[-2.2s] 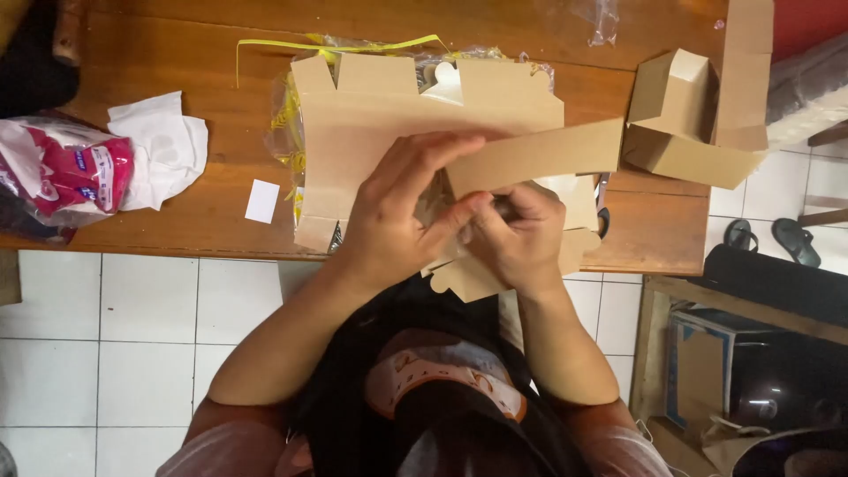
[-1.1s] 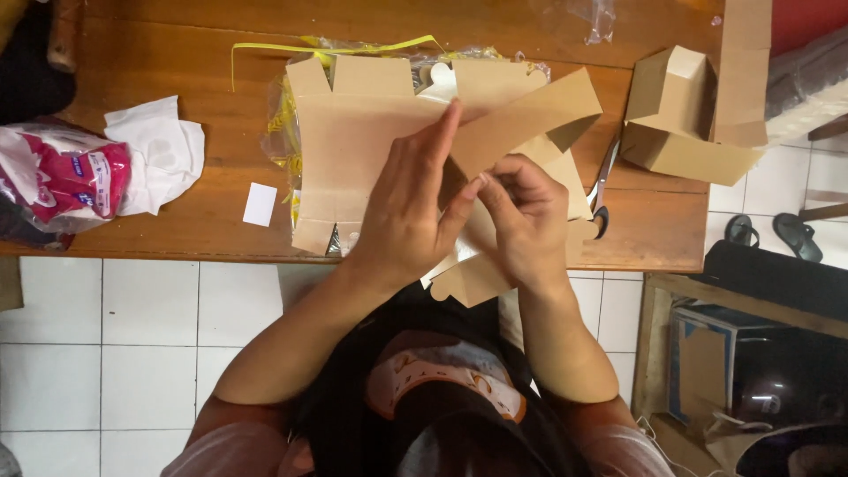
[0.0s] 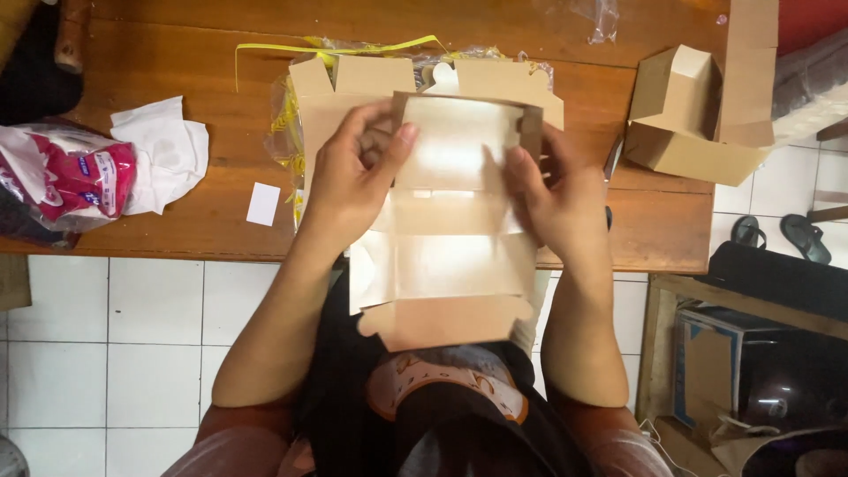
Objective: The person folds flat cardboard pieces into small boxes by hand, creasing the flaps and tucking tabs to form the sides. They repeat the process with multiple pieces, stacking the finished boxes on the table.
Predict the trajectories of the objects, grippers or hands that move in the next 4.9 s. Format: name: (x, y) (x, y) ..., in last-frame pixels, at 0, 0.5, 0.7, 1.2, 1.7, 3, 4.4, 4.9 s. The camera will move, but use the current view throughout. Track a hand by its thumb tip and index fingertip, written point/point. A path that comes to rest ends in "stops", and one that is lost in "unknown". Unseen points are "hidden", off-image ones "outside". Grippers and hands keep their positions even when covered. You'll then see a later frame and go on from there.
brown cardboard folding box: (453, 219) (452, 218) (445, 215) (444, 213) (452, 220) (451, 218) (486, 189) (480, 197)
left hand: (408, 130)/(397, 107) (379, 123)/(391, 97) (383, 141)/(396, 95) (403, 156)/(414, 106) (399, 159)/(404, 107) (417, 162)/(422, 106) (403, 148)/(420, 132) (398, 198)/(424, 159)
right hand: (517, 153)/(526, 125) (511, 145)/(520, 99) (525, 143)/(520, 100) (492, 167)/(498, 114) (515, 141)/(507, 101) (480, 150)/(481, 106) (518, 175)/(532, 155) (506, 174)/(520, 152)

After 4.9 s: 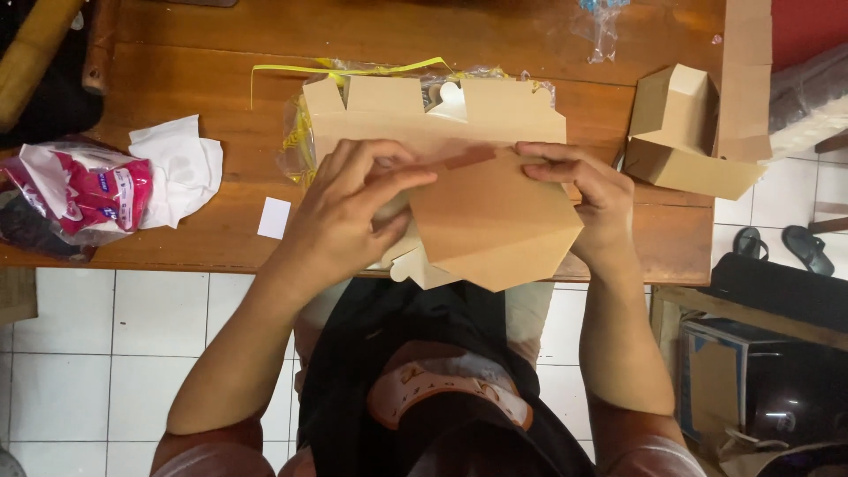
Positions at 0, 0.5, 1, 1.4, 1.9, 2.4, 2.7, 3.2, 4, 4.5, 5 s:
brown cardboard folding box: (488, 212) (485, 197) (464, 202) (468, 178) (453, 173) (459, 154) (464, 157) (463, 150) (464, 149) (457, 143) (454, 144)
left hand: (408, 213)/(434, 176) (402, 162)/(424, 132) (418, 206)/(391, 206) (433, 183)/(393, 179) (393, 147)/(384, 133) (528, 264)/(505, 200) (494, 249)/(493, 225) (470, 232)/(449, 218) (432, 178)/(444, 176) (438, 194)/(444, 193) (438, 179)/(441, 180)
right hand: (513, 190)/(526, 170) (524, 174)/(537, 158) (515, 195)/(547, 204) (507, 171)/(524, 145) (504, 188)/(516, 160) (518, 171)/(530, 173) (521, 173)/(531, 176) (520, 167)/(522, 174) (483, 193)/(519, 139) (466, 231)/(448, 220) (471, 209)/(445, 189)

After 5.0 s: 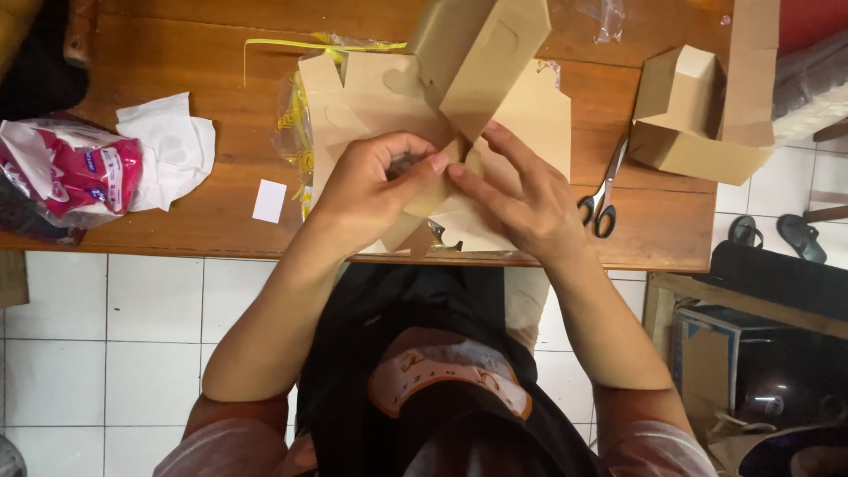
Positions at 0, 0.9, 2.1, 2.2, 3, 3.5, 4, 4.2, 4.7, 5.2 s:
brown cardboard folding box: (461, 122) (468, 122) (428, 121) (428, 122) (416, 122) (376, 139) (524, 214) (521, 218) (497, 196) (492, 174)
left hand: (444, 159)/(446, 160) (457, 161)/(466, 142) (478, 173)/(467, 185) (481, 169)/(469, 186) (476, 182)/(476, 186) (442, 200)/(439, 183) (467, 194)/(477, 189) (511, 218)/(515, 193) (543, 123)/(495, 172) (455, 106)/(463, 97)
right hand: (478, 191)/(452, 169) (463, 187)/(471, 170) (484, 182)/(494, 175) (487, 182)/(499, 173) (512, 165)/(524, 164) (551, 175)/(541, 127) (532, 202)/(536, 129) (527, 212)/(536, 134) (550, 193)/(529, 131) (558, 162)/(525, 111)

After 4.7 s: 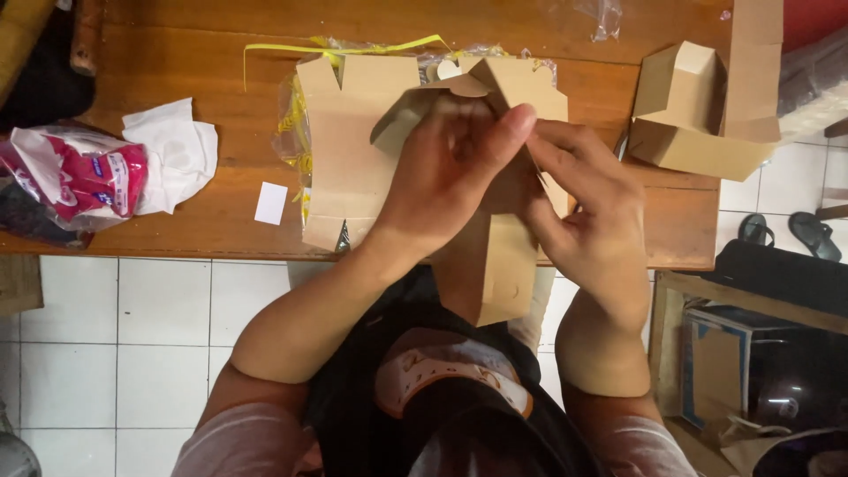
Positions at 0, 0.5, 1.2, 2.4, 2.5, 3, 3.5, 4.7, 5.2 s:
brown cardboard folding box: (488, 192) (484, 171) (479, 176) (482, 174) (482, 174) (479, 180) (494, 156) (474, 134) (443, 141)
left hand: (528, 117)/(484, 167) (445, 104)/(454, 95) (502, 166)/(512, 143) (496, 169)/(495, 184) (496, 169)/(496, 181) (497, 163)/(487, 158) (547, 142)/(537, 161) (490, 145)/(465, 140) (470, 127)/(456, 142)
right hand: (541, 188)/(518, 127) (549, 158)/(514, 107) (536, 166)/(546, 150) (512, 148)/(538, 130) (510, 152)/(536, 132) (511, 154)/(515, 138) (552, 153)/(571, 138) (509, 166)/(581, 143) (496, 151)/(502, 142)

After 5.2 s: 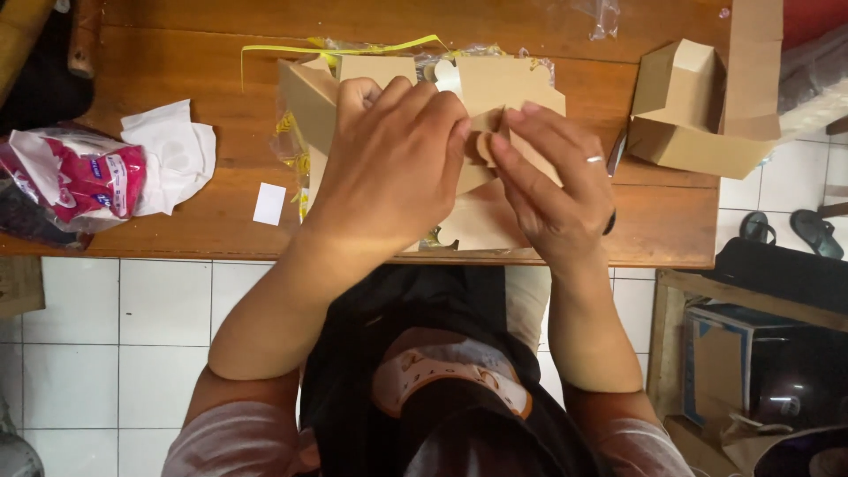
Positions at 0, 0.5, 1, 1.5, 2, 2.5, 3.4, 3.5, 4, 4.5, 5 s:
brown cardboard folding box: (437, 139) (427, 141) (428, 143) (426, 145) (428, 146) (426, 144) (426, 151) (425, 152) (453, 125) (484, 154) (450, 186)
left hand: (465, 125)/(451, 141) (459, 122)/(456, 143) (463, 124)/(459, 144) (457, 125)/(460, 155) (457, 132)/(461, 153) (468, 137)/(459, 150) (446, 130)/(434, 162) (449, 134)/(445, 160) (479, 169)/(495, 148) (468, 230)/(449, 224) (353, 173)/(383, 165)
right hand: (491, 149)/(496, 140) (492, 168)/(476, 152) (500, 185)/(480, 161) (491, 190)/(477, 168) (484, 195)/(476, 174) (473, 187)/(479, 168) (486, 174)/(488, 173) (485, 179)/(490, 171) (491, 172)/(524, 111) (572, 122)/(591, 70) (542, 143)/(544, 131)

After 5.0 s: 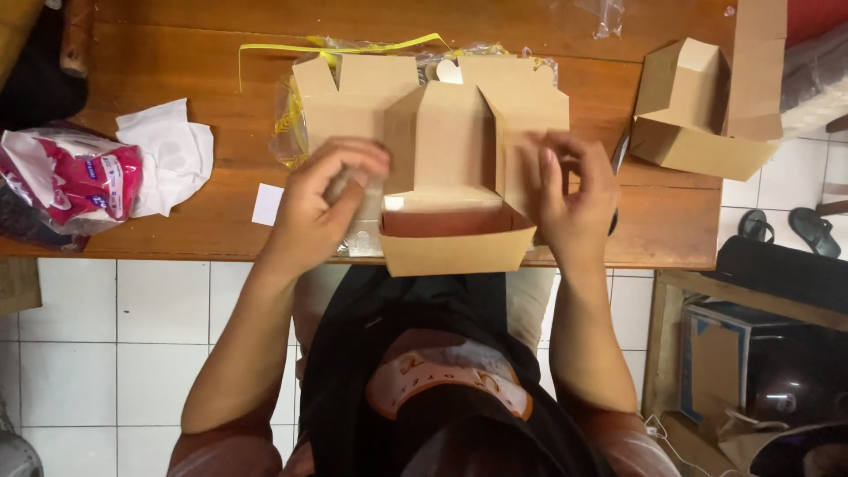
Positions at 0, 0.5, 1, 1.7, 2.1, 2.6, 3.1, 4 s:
brown cardboard folding box: (454, 192) (455, 193) (453, 196) (480, 186) (556, 164) (775, 112) (743, 118) (737, 148)
left hand: (356, 179)/(387, 171) (403, 171)/(409, 120) (413, 157)/(404, 121) (426, 194)/(415, 171) (487, 155)/(485, 100) (683, 137)/(670, 70) (664, 171)/(669, 119) (659, 131)/(651, 98)
right hand: (547, 148)/(549, 136) (489, 169)/(483, 125) (499, 164)/(554, 98) (534, 219)/(548, 216) (643, 171)/(654, 175) outside (782, 161)/(794, 128) (782, 208)/(812, 169)

